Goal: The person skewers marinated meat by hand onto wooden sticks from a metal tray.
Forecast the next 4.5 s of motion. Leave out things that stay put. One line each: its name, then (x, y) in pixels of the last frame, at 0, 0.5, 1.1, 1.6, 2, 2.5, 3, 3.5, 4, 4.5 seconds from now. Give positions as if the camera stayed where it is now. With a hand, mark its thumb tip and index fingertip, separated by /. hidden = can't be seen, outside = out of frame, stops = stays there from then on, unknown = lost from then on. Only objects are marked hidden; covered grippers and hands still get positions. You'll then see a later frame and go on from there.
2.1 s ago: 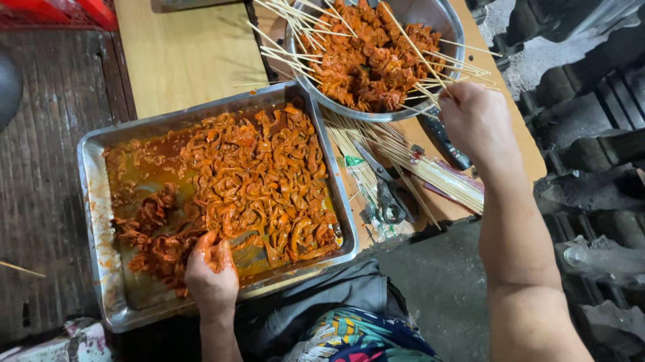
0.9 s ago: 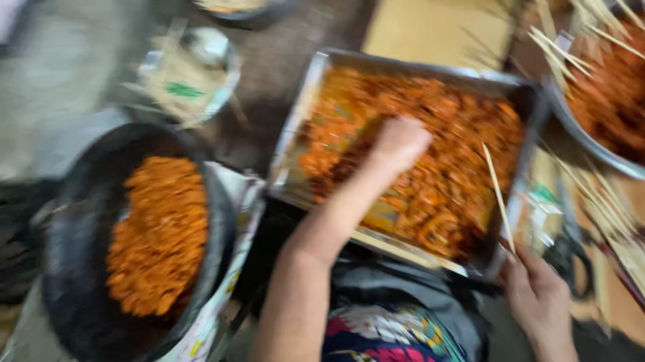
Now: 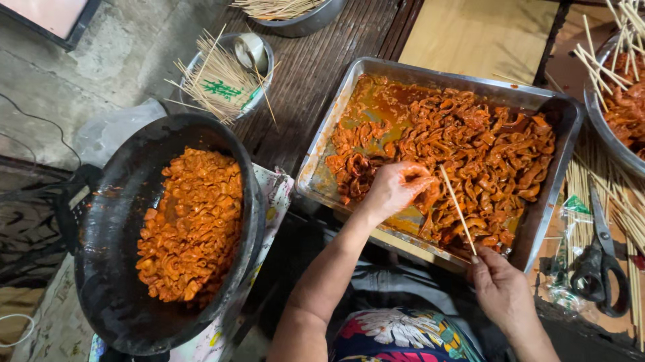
wooden skewer: (459, 211) (467, 209) (442, 209) (432, 212) (428, 208) (452, 201) (416, 199) (403, 209) (394, 203) (390, 200)
marinated meat strip: hidden hidden hidden hidden hidden hidden (376, 152) (376, 167) (380, 168) (381, 184)
left hand: (430, 183)/(431, 176) (418, 168)/(417, 167) (409, 169)/(411, 158) (409, 173)/(416, 164) (421, 192)/(429, 185) (372, 127)/(380, 121) (370, 143)/(373, 136) (373, 162)/(375, 153) (371, 170)/(373, 161) (362, 172)/(383, 173)
right hand: (477, 261)/(474, 249) (481, 263)/(478, 253) (466, 260)/(459, 250) (459, 262)/(451, 251) (452, 256)/(445, 248) (472, 252)/(465, 242) (445, 252)/(435, 242) (431, 257)/(418, 249) (411, 236)/(398, 235) (409, 241)/(397, 239)

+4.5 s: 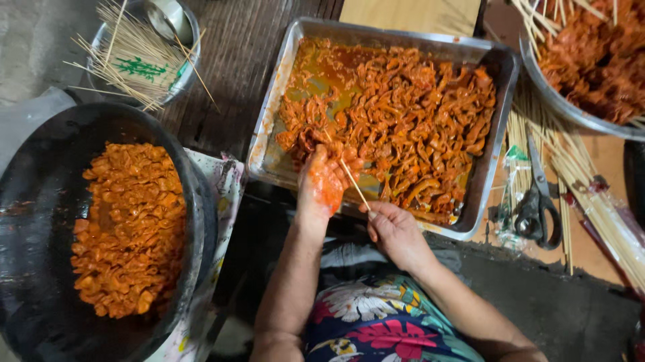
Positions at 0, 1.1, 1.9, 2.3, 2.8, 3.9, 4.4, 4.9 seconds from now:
wooden skewer: (349, 174) (340, 183) (346, 190) (423, 159) (443, 152) (411, 154) (414, 153) (367, 169)
marinated meat strip: (338, 158) (318, 159) (327, 166) (426, 168) (444, 167) (414, 162) (417, 163) (374, 180)
left hand: (316, 148)/(338, 147) (303, 145)/(310, 138) (328, 161)/(329, 153) (389, 134)/(390, 118) (412, 103)/(418, 95) (303, 115)/(307, 99) (340, 87)/(345, 82) (320, 117)/(320, 106)
right hand: (371, 213)/(360, 213) (371, 222)/(361, 221) (373, 223)/(360, 221) (438, 210)/(425, 207) (457, 205)/(445, 200) (432, 204)/(421, 200) (434, 205)/(422, 199) (399, 213)/(388, 212)

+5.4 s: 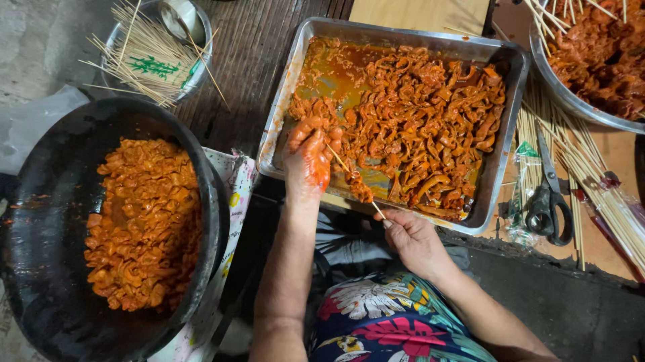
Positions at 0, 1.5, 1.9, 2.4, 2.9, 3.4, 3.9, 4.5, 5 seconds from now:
wooden skewer: (354, 179) (346, 178) (347, 180) (350, 186) (346, 193) (467, 158) (490, 141) (413, 162) (400, 165)
marinated meat strip: (360, 188) (347, 180) (348, 183) (353, 191) (347, 195) (470, 174) (491, 157) (419, 176) (407, 175)
marinated meat strip: (326, 139) (328, 161) (328, 156) (330, 157) (324, 171) (466, 156) (489, 137) (410, 160) (398, 161)
marinated meat strip: hidden hidden hidden hidden hidden hidden (431, 81) (385, 121) (379, 146)
left hand: (318, 132)/(316, 122) (299, 157)/(301, 155) (322, 154)/(330, 151) (311, 144)/(317, 133) (316, 172)/(330, 155) (410, 110)/(413, 91) (421, 83)/(429, 82) (391, 117)/(393, 105) (383, 143)/(383, 131)
right hand: (386, 224)/(375, 223) (370, 212)/(359, 213) (371, 212)/(360, 213) (375, 223)/(365, 224) (376, 224)/(364, 223) (477, 212)/(462, 208) (503, 198)/(486, 193) (440, 213)/(426, 209) (427, 209)/(414, 208)

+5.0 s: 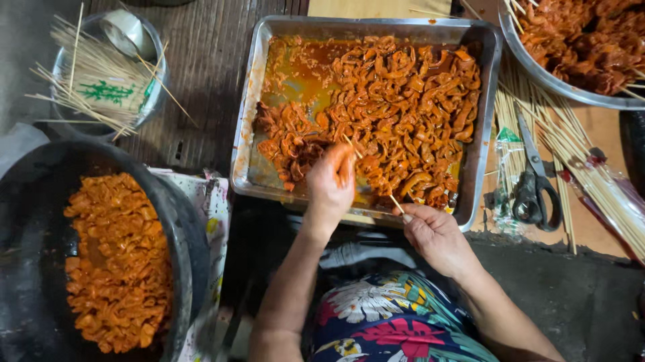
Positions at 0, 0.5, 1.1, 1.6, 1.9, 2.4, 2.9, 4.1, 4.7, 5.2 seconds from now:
wooden skewer: (374, 174) (395, 149) (371, 165) (370, 167) (343, 185) (336, 192) (409, 170) (374, 185) (368, 183) (361, 198)
marinated meat strip: (382, 184) (401, 161) (378, 177) (378, 179) (355, 198) (346, 201) (419, 183) (385, 199) (378, 196) (371, 207)
marinated meat strip: (371, 170) (391, 144) (368, 162) (368, 165) (341, 184) (335, 191) hidden hidden hidden hidden
marinated meat strip: hidden hidden (305, 122) (296, 142) (310, 155) (313, 168) hidden hidden hidden hidden
marinated meat strip: hidden hidden hidden hidden hidden hidden (349, 156) (340, 156) (337, 162) (330, 171)
left hand: (352, 157)/(349, 145) (292, 112)/(300, 102) (309, 127)/(312, 113) (296, 142)/(294, 129) (301, 148)/(300, 136) (304, 166)/(305, 153) (346, 155)/(343, 139) (333, 153)/(335, 141) (328, 159)/(329, 148) (325, 163)/(324, 155)
right hand: (406, 217)/(393, 217) (424, 198)/(411, 194) (403, 212)/(391, 211) (401, 214)/(390, 214) (386, 228)/(372, 227) (376, 231)/(363, 230) (439, 220)/(426, 216) (413, 233)/(398, 230) (404, 230)/(390, 228) (398, 235)/(385, 236)

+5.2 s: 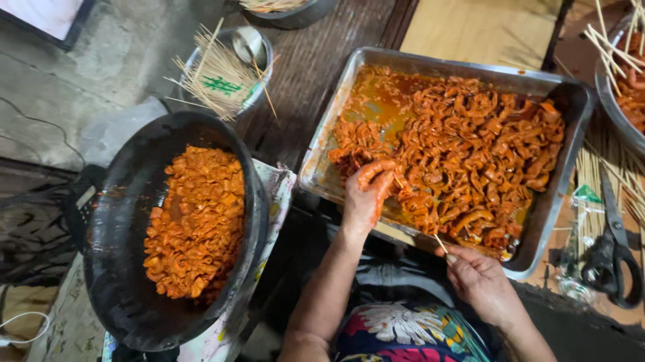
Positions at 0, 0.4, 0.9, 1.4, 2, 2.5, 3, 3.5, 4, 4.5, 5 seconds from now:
wooden skewer: (419, 213) (415, 211) (414, 213) (408, 208) (398, 207) (393, 211) (388, 212) (416, 207) (420, 194) (450, 185) (464, 178)
marinated meat strip: (428, 224) (423, 222) (419, 223) (411, 214) (403, 215) (397, 216) (394, 219) (419, 212) (425, 202) (453, 192) (467, 187)
marinated meat strip: (395, 181) (398, 181) (395, 192) (397, 195) (384, 192) (376, 192) (362, 184) hidden hidden hidden hidden
left hand: (392, 173)/(392, 165) (395, 179)/(397, 170) (391, 188)/(391, 174) (390, 194)/(396, 186) (381, 188)/(383, 174) (368, 185)/(368, 167) (351, 169)/(352, 163) (362, 152)/(367, 146) (354, 144)/(352, 135) (354, 133)/(357, 124) (330, 120)/(332, 114)
right hand: (452, 258)/(437, 257) (444, 257)/(430, 255) (441, 254)/(428, 252) (434, 246)/(420, 243) (427, 248)/(415, 246) (424, 251)/(412, 252) (419, 248)/(408, 247) (446, 249)/(434, 245) (444, 233)/(433, 231) (469, 226)/(457, 221) (482, 220)/(469, 214)

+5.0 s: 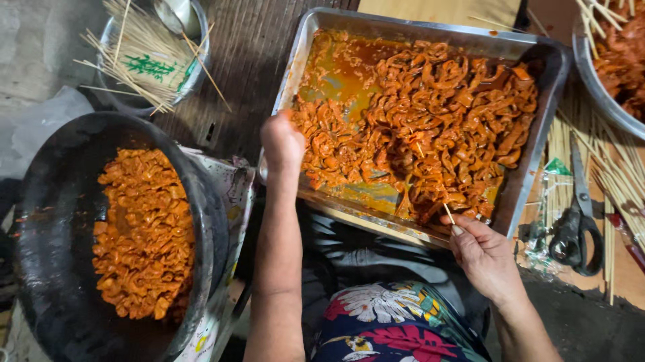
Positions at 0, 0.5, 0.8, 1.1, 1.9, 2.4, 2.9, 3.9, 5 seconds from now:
wooden skewer: (435, 185) (420, 193) (410, 195) (410, 193) (361, 186) (356, 196) (347, 196) (348, 192) (345, 199)
marinated meat strip: (439, 194) (425, 201) (414, 203) (416, 201) (371, 199) (369, 211) (355, 204) (358, 205) (356, 211)
marinated meat strip: hidden hidden (323, 160) (317, 141) (325, 150) (328, 168) (330, 173) (324, 169) (321, 178)
left hand: (288, 121)/(290, 114) (326, 143)/(326, 136) (326, 173)/(331, 162) (315, 156)/(317, 141) (310, 146)/(311, 132) (315, 162)/(321, 153) (320, 171)/(329, 157) (313, 161)/(310, 149) (310, 176)/(309, 161)
right hand: (456, 230)/(442, 223) (446, 238)/(434, 229) (435, 240)/(422, 236) (434, 236)/(423, 231) (399, 232)/(385, 231) (400, 241)/(385, 242) (383, 233)/(370, 236) (384, 235)/(372, 236) (387, 242)/(374, 242)

